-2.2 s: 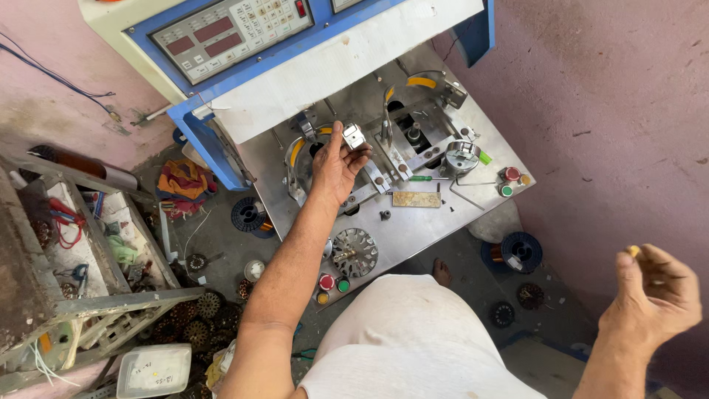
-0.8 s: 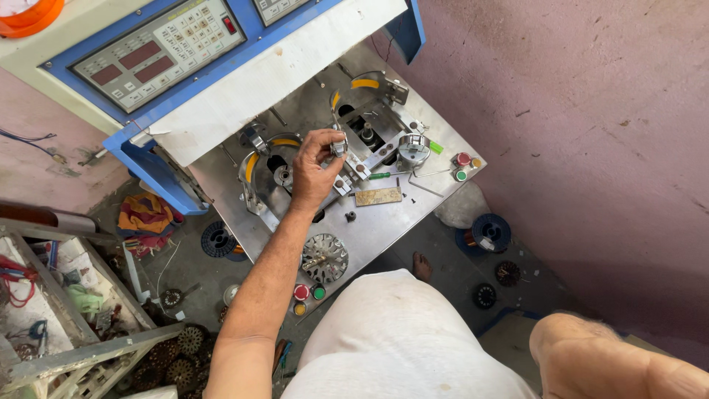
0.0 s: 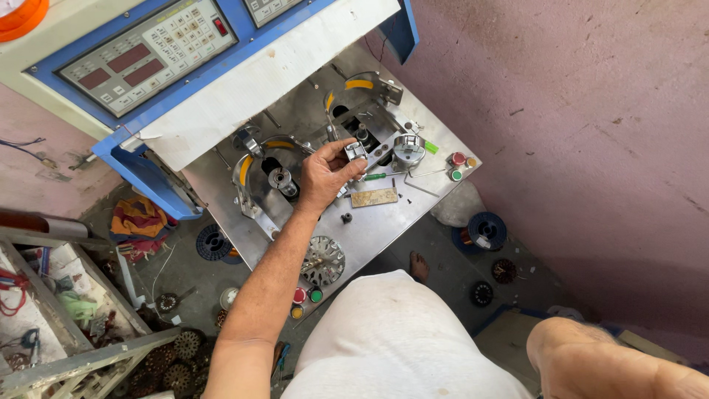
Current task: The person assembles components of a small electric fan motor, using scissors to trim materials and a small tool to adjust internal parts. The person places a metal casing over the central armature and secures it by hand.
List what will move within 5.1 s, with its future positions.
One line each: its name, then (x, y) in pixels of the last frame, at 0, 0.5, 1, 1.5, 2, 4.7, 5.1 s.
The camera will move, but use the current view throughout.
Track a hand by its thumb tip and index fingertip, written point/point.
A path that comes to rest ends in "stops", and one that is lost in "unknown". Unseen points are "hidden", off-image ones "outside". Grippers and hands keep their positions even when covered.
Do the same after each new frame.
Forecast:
small square metal block: (354, 152) (347, 153) (327, 146) (359, 138) (486, 121) hidden (466, 135)
cigarette: hidden (653, 206) (595, 209) outside hidden hidden hidden
left hand: (362, 164)/(356, 143) (356, 167)/(349, 142) (337, 158)/(331, 132) (366, 150)/(361, 125) (491, 134)/(485, 106) (595, 133)/(614, 99) (468, 154)/(472, 122)
right hand: (593, 302)/(626, 319) (631, 221)/(659, 219) (595, 213)/(609, 214) (640, 355)/(695, 374) outside outside (497, 345)/(499, 336)

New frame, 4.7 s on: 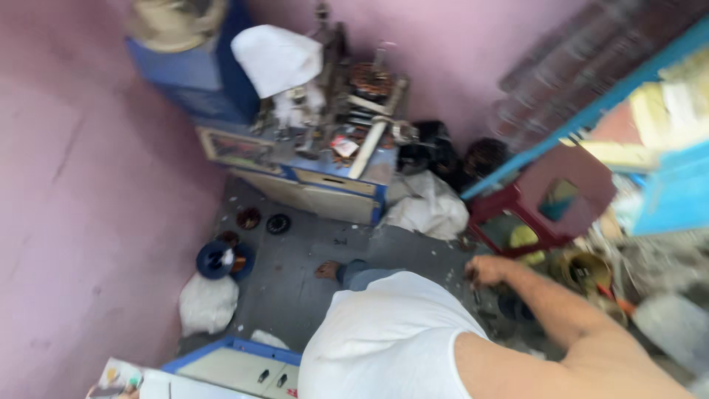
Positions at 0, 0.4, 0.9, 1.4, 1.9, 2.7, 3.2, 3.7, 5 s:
left hand: (151, 389)/(107, 396) outside outside outside outside outside outside outside outside
right hand: (472, 290)/(464, 277) (388, 283)/(380, 277) (303, 333)/(294, 332) outside outside outside outside outside outside

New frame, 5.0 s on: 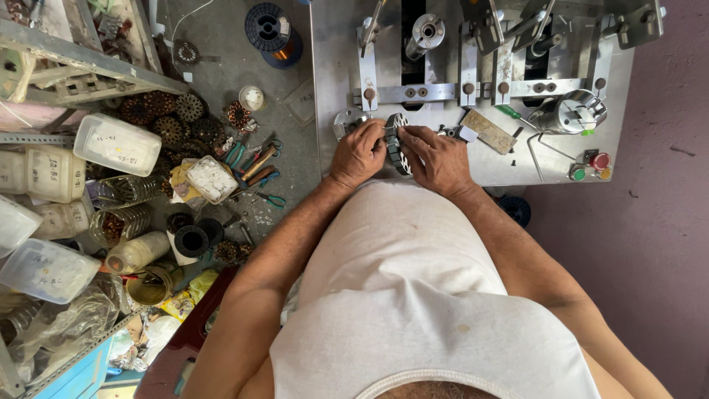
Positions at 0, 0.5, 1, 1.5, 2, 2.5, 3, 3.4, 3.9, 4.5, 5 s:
small square metal block: (465, 134) (465, 134) (465, 134) (465, 134) (464, 162) (465, 159) hidden hidden hidden hidden hidden
slotted motor armature on a shaft: (398, 145) (406, 145) (436, 127) (387, 98) stops
blue-handled scissors: hidden hidden hidden hidden hidden hidden hidden hidden hidden (148, 182) (187, 157)
small white insulation paper piece: hidden hidden (397, 153) (441, 151) (452, 139) (450, 145) (418, 182) (320, 213) (217, 266) (226, 238) (234, 215)
left hand: (382, 141)/(382, 132) (378, 144)/(377, 140) (389, 160)/(387, 159) (433, 153)/(430, 151) (441, 142)/(439, 140) (440, 149)/(437, 149) (408, 181)/(406, 180) (321, 223)/(315, 216) (213, 273)/(212, 270) (228, 237)/(226, 237) (234, 214)/(235, 213)
right hand: (405, 150)/(401, 131) (398, 173)/(407, 131) (431, 161)/(445, 110) (483, 152)/(500, 121) (480, 170)/(482, 150) (469, 165)/(478, 144) (429, 175)/(420, 163) (323, 213)/(317, 207) (218, 259)/(218, 257) (222, 227)/(212, 226) (212, 151)/(205, 147)

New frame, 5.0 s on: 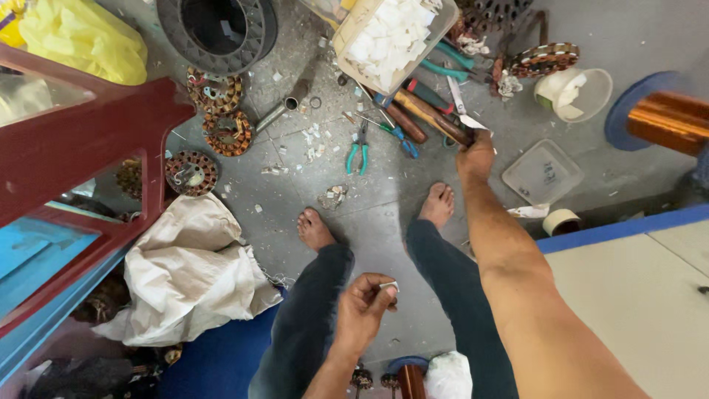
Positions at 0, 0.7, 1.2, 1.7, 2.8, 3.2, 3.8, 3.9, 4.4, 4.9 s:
blue-handled scissors: (463, 114) (459, 223) hidden hidden hidden outside outside outside stops
small white insulation paper piece: (389, 286) (375, 311) hidden hidden hidden hidden outside outside outside hidden
left hand: (393, 291)/(393, 285) (384, 327)/(381, 305) unknown
right hand: (466, 140)/(471, 125) (453, 228)/(464, 194) unknown

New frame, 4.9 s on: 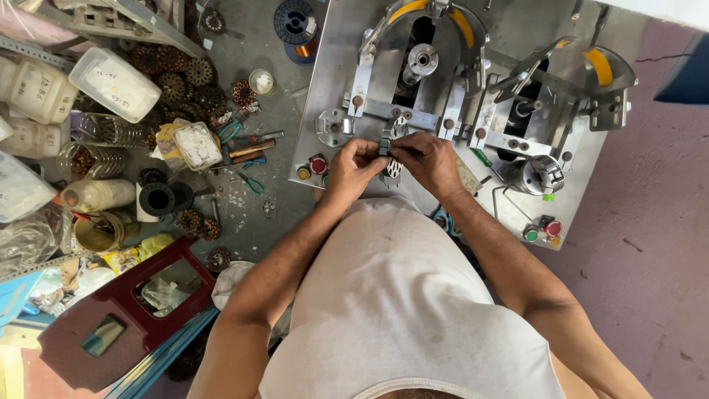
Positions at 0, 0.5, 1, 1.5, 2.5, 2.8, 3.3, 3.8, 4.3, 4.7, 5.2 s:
left hand: (386, 160)/(378, 149) (385, 156)/(378, 146) (386, 158)/(380, 147) (388, 157)/(383, 147) (389, 159)/(382, 147) (389, 162)/(382, 148) (387, 161)/(380, 146) (387, 162)/(384, 146) (376, 144)/(381, 142) (364, 138)/(368, 137) (365, 137)/(366, 137)
right hand: (394, 152)/(395, 143) (392, 152)/(391, 142) (392, 152)/(394, 139) (393, 153)/(394, 145) (395, 153)/(397, 142) (395, 155)/(395, 144) (396, 159)/(396, 145) (394, 156)/(393, 146) (391, 150)/(392, 143) (377, 138)/(380, 137) (378, 137)/(381, 139)

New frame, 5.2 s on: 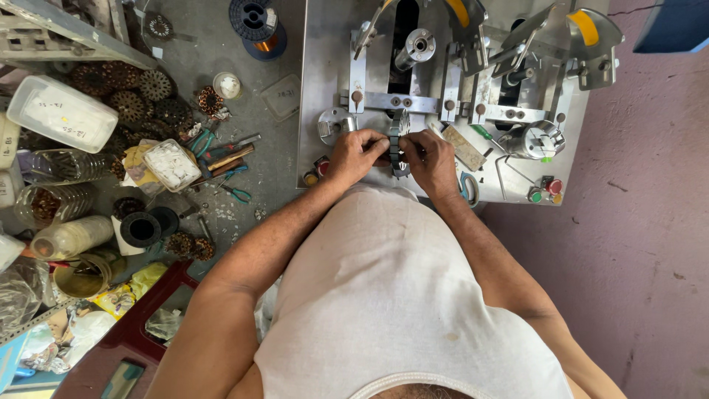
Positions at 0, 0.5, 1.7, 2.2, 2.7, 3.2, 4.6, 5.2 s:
slotted motor armature on a shaft: (398, 145) (399, 146) (410, 145) (404, 142) (396, 136) (401, 134) (453, 156) (453, 156)
blue-handled scissors: (463, 177) (463, 177) hidden hidden hidden hidden (475, 175) (502, 179)
small white insulation paper piece: hidden hidden hidden hidden hidden (383, 128) (482, 125) (499, 109)
left hand: (387, 143)/(386, 142) (388, 143)/(388, 142) (398, 137)/(398, 134) (393, 135)/(392, 133) (387, 132)/(383, 130) (380, 129)/(374, 126) (482, 132)/(485, 115) (506, 117)/(507, 104)
right hand: (402, 143)/(405, 143) (403, 149)/(405, 142) (417, 133)/(418, 133) (410, 135)/(415, 135) (402, 132)/(407, 129) (408, 130)/(409, 122) (491, 199)/(496, 181) (500, 217)/(505, 174)

